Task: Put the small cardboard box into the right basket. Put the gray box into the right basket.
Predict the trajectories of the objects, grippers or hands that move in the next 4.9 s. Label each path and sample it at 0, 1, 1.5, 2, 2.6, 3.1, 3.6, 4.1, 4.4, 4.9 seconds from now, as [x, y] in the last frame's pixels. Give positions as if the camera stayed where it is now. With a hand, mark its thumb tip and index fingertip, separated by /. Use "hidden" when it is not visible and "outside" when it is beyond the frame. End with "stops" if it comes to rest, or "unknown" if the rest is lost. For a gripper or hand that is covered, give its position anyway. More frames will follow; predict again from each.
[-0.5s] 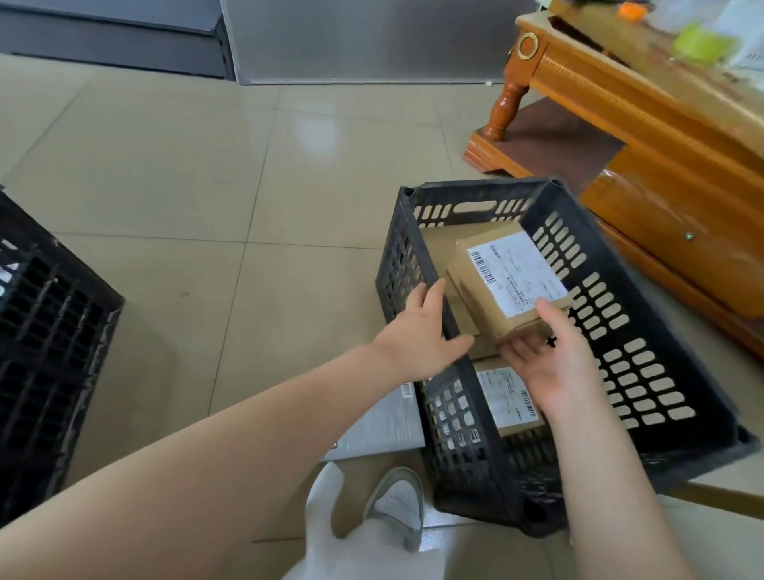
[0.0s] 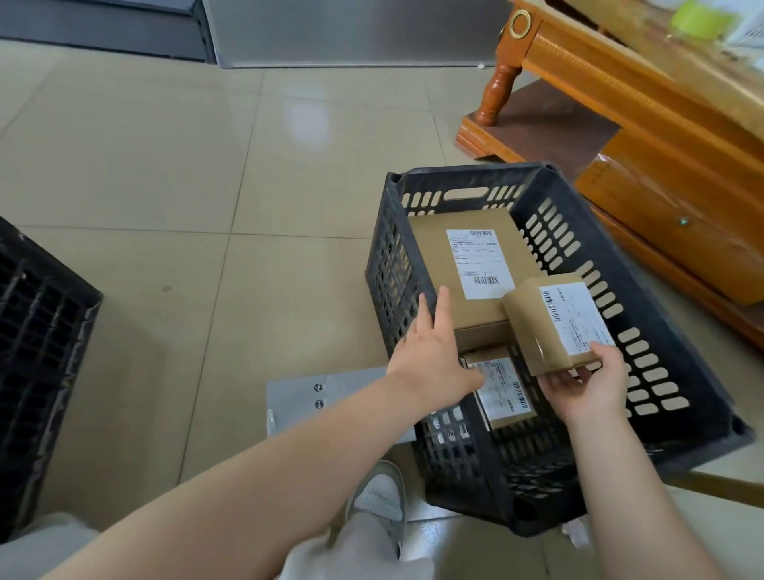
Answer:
small cardboard box: [561, 322] [542, 373] [538, 375] [536, 374] [536, 378] stops
gray box: [328, 401] [328, 401] [328, 401] [328, 401] [328, 401] [328, 401] [215, 414] [133, 379] [101, 372] [113, 366]
left hand: [476, 373]/[444, 284] [463, 368]/[443, 289] [463, 366]/[442, 291] [468, 366]/[441, 294] [332, 346]/[297, 314] [266, 408]/[244, 389] [253, 418]/[249, 408] [214, 368]/[225, 370] [202, 361]/[213, 362] [196, 356]/[209, 365]
right hand: [588, 341]/[570, 344] [558, 395]/[546, 389] [517, 410]/[539, 409] [518, 410]/[544, 404] [459, 265]/[493, 213] [365, 363]/[386, 331] [355, 381]/[377, 382] [347, 354]/[358, 353] [348, 345]/[348, 353] [361, 384]/[353, 346]

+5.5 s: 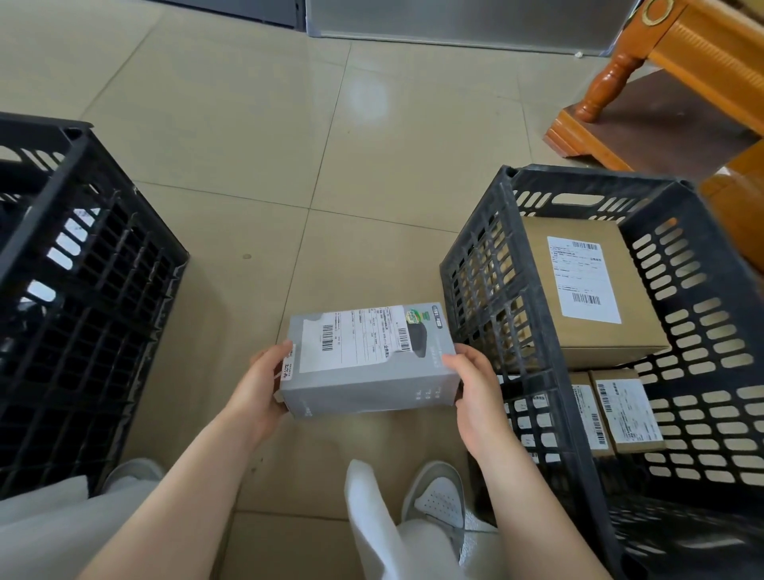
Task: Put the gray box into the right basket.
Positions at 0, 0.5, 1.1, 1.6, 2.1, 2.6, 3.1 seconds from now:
gray box: [369, 358] [349, 299] [458, 267] [658, 223] [738, 344] [676, 419] [641, 404]
left hand: [294, 345]/[297, 349] [278, 316]/[294, 317] [340, 275]/[337, 269] [470, 225]/[439, 225] [591, 393]/[548, 304] [582, 407]/[561, 316] [581, 408]/[562, 317]
right hand: [444, 359]/[446, 349] [438, 326]/[443, 333] [445, 304]/[434, 302] [581, 284]/[566, 271] [730, 376]/[685, 372] [656, 430]/[636, 445] [604, 427]/[599, 422]

